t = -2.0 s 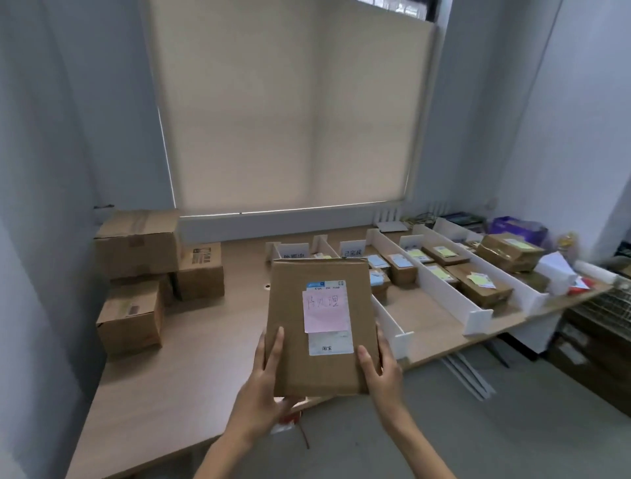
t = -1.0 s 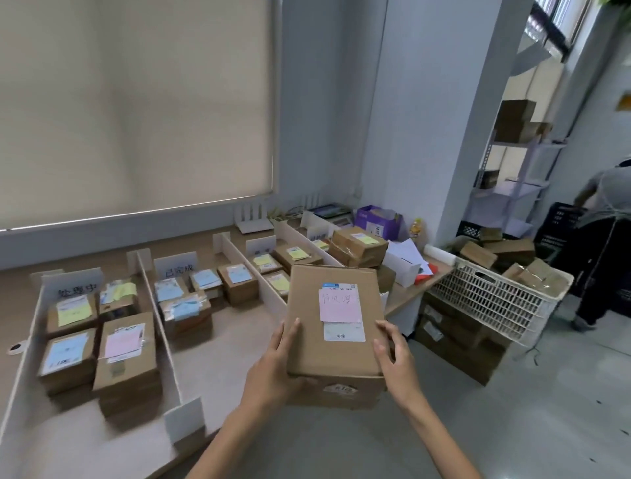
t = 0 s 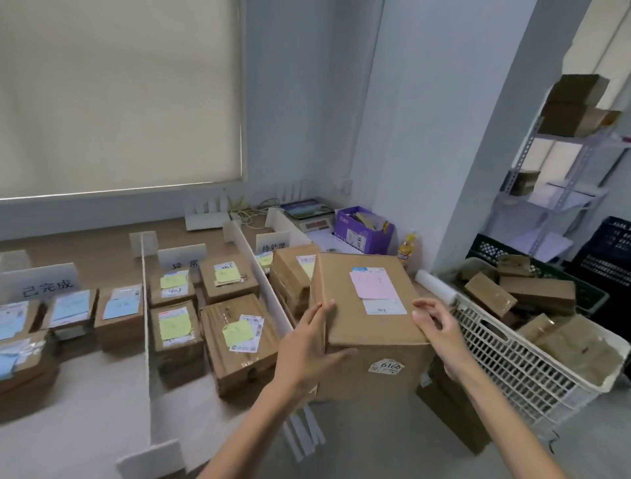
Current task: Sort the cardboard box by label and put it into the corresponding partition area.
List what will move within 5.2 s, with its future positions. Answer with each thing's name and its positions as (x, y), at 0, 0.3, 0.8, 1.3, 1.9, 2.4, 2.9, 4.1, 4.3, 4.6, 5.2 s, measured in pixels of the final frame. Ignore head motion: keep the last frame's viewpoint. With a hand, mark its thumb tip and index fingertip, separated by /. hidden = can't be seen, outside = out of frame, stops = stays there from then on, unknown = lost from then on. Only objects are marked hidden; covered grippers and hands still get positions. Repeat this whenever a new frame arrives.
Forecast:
cardboard box with pink note and 6166 sticker: (370, 324) (398, 331) (393, 328) (404, 338) (428, 320) (405, 250) (319, 186) (231, 177) (230, 177) (225, 176) (231, 178)
white sign reading 待处理: (272, 243) (272, 243) (272, 243) (272, 243) (272, 243) (272, 243) hidden (275, 237) (270, 238) (260, 223) (267, 220)
left hand: (357, 349)/(334, 296) (391, 338)/(363, 305) (390, 331)/(361, 305) (402, 338)/(369, 313) (396, 299)/(372, 295) (395, 251)/(369, 248) (303, 189)/(291, 190) (231, 180)/(212, 182) (228, 182)/(214, 183) (223, 184)/(211, 185) (228, 185)/(217, 187)
right hand: (413, 311)/(410, 304) (423, 307)/(419, 304) (414, 304)/(409, 301) (420, 310)/(415, 308) (446, 292)/(441, 289) (440, 242)/(438, 234) (361, 179)/(359, 171) (285, 227)/(279, 223) (280, 227)/(276, 227) (270, 215)/(267, 217) (281, 216)/(280, 215)

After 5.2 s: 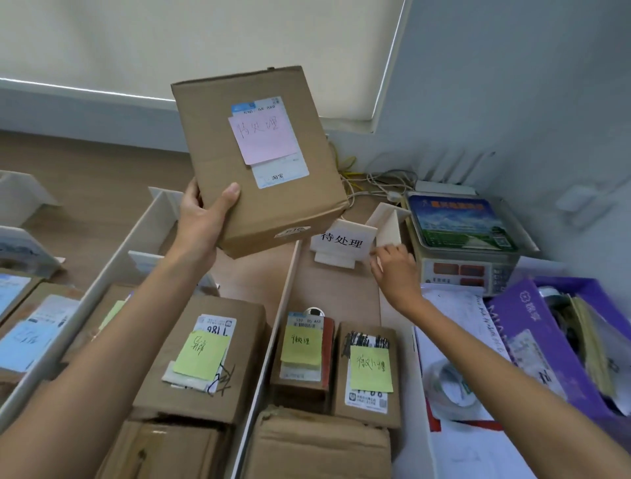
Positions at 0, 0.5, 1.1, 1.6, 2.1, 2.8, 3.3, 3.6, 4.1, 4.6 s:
cardboard box with pink note and 6166 sticker: (259, 160) (250, 209) (242, 191) (246, 198) (235, 201) (214, 211) (105, 400) hidden hidden hidden
small brown box with yellow note: (368, 373) (365, 360) (365, 297) (375, 296) stops
small red-edged box with yellow note: (304, 354) (304, 354) (304, 354) (303, 348) (306, 339) (311, 302) (308, 345) stops
left hand: (237, 185)/(221, 175) (219, 223)/(202, 206) (209, 210)/(199, 201) (215, 218)/(205, 206) (205, 219)/(194, 210) (186, 227)/(177, 217) (108, 337)/(103, 303) outside unknown
right hand: (373, 258)/(374, 252) (371, 400)/(352, 353) (366, 321)/(359, 290) (310, 375)/(302, 323) (317, 375)/(293, 331) (330, 325)/(330, 309) (390, 427)/(381, 418) outside outside outside

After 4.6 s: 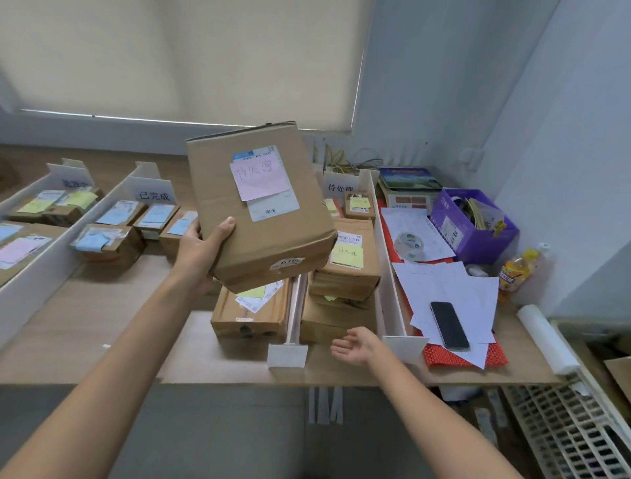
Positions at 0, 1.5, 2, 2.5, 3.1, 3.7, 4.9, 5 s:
cardboard box with pink note and 6166 sticker: (261, 205) (325, 256) (353, 299) (357, 300) (346, 315) (355, 292) stops
wide plain cardboard box: (335, 316) hidden hidden hidden (341, 248) stops
left hand: (231, 216)/(223, 212) (298, 246)/(292, 243) (336, 279)/(321, 282) (343, 277)/(328, 281) (334, 304)/(309, 292) (171, 291)/(176, 286) outside outside
right hand: (346, 336)/(344, 341) (387, 250)/(372, 260) (404, 277)/(377, 289) (407, 275)/(384, 292) (379, 303)/(383, 290) (267, 291)/(263, 285) outside outside

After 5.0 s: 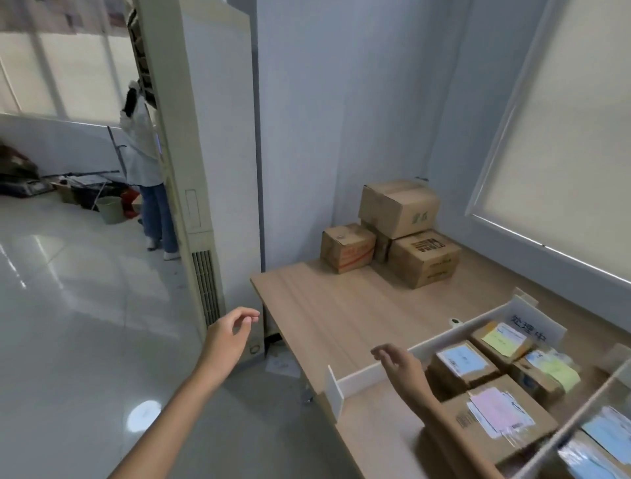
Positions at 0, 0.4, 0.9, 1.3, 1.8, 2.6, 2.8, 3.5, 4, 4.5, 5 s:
cardboard box with red print and green note: (348, 248) (348, 248) (348, 248) (348, 248) (341, 246) (317, 242) (321, 257) (343, 308) (363, 389) outside outside
left hand: (248, 318)/(261, 316) (247, 253)/(255, 254) (273, 222)/(280, 224) (289, 215)/(294, 216) (294, 221)/(298, 220) (290, 215)/(300, 218) (290, 217)/(298, 213) (313, 272)/(328, 256) (340, 340)/(364, 317) (400, 417)/(420, 393) outside/(593, 469)
right hand: (378, 353)/(369, 353) (331, 280)/(323, 281) (339, 248)/(334, 250) (344, 233)/(350, 244) (345, 244)/(346, 248) (301, 230)/(309, 234) (307, 252)/(310, 256) (336, 300)/(350, 302) (383, 370)/(421, 388) outside outside

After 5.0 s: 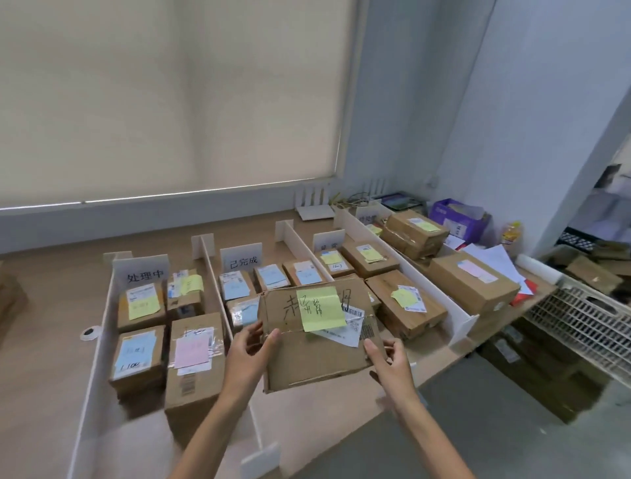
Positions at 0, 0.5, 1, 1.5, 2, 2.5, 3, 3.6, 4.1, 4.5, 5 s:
cardboard box with red print and green note: (320, 332) (400, 274) (434, 265) (430, 297) (428, 297) (420, 303) (413, 304) (410, 307) (408, 311) (414, 313) hidden
left hand: (281, 329)/(266, 320) (377, 266)/(354, 261) (414, 273)/(409, 284) (422, 298)/(404, 304) (409, 301)/(400, 307) (393, 314)/(387, 318) (385, 317)/(379, 320) (385, 326)/(377, 320) (391, 329)/(372, 317) (337, 352)/(321, 344) outside
right hand: (364, 341)/(372, 342) (441, 273)/(437, 274) (439, 262)/(433, 257) (427, 287)/(417, 290) (429, 285)/(419, 284) (419, 289)/(410, 284) (414, 294)/(406, 285) (411, 307)/(406, 288) (412, 317)/(403, 301) (374, 329)/(364, 321) (189, 475)/outside

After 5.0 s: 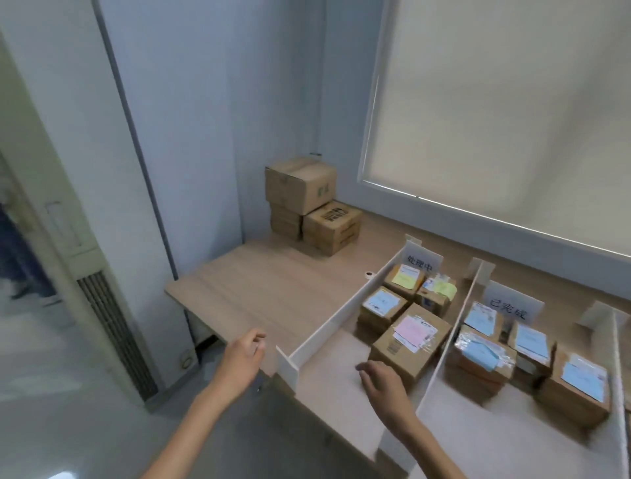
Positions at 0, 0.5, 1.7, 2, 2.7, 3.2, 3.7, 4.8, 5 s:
large taped cardboard box with green print and pink note: (300, 184) (300, 184) (292, 178) (295, 179) (263, 202) (260, 198) (223, 206) (262, 276) (305, 342)
left hand: (260, 343)/(265, 336) (228, 251)/(233, 249) (261, 199)/(266, 199) (253, 196)/(258, 195) (224, 189)/(240, 206) (235, 191)/(241, 179) (176, 176)/(201, 191) (239, 255)/(256, 234) (275, 300)/(294, 277)
right hand: (359, 371)/(353, 368) (308, 259)/(301, 259) (301, 173)/(310, 186) (303, 181)/(313, 191) (290, 216)/(290, 222) (265, 200)/(276, 206) (253, 226)/(239, 230) (263, 309)/(289, 294) (323, 398)/(348, 384)

